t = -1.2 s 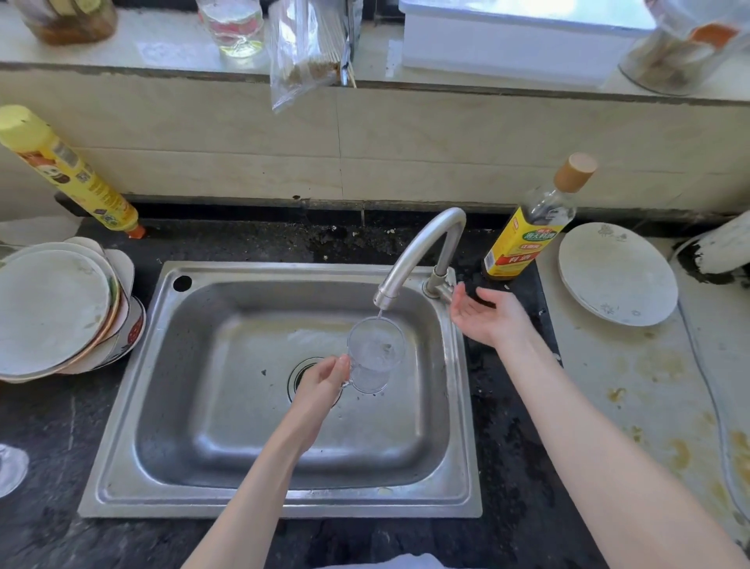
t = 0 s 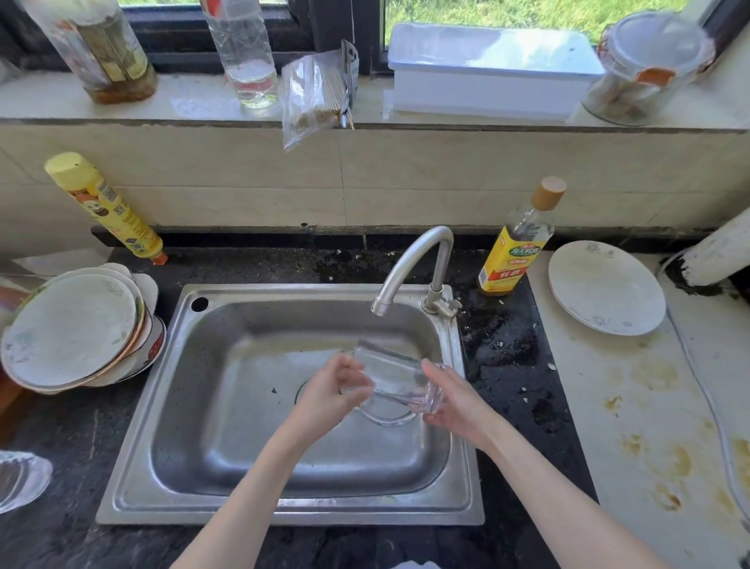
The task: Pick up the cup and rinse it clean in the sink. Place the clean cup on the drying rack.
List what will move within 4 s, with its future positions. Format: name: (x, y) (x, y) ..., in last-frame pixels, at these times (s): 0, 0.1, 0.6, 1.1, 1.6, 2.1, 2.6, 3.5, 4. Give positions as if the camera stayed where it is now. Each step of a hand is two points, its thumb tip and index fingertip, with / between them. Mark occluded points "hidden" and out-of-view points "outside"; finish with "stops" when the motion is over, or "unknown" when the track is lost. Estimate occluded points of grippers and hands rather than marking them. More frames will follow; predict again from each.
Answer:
clear glass mug with handle: (390, 378) (387, 387) (383, 368) (401, 387) (543, 505) outside hidden hidden hidden
left hand: (374, 389)/(367, 373) (394, 398)/(385, 393) (347, 339)/(346, 356) (358, 383)/(368, 387) (482, 469)/(491, 479) outside unknown
right hand: (415, 363)/(409, 369) (412, 363)/(405, 367) (384, 390)/(382, 342) (409, 399)/(414, 349) (620, 531)/(617, 487) outside unknown

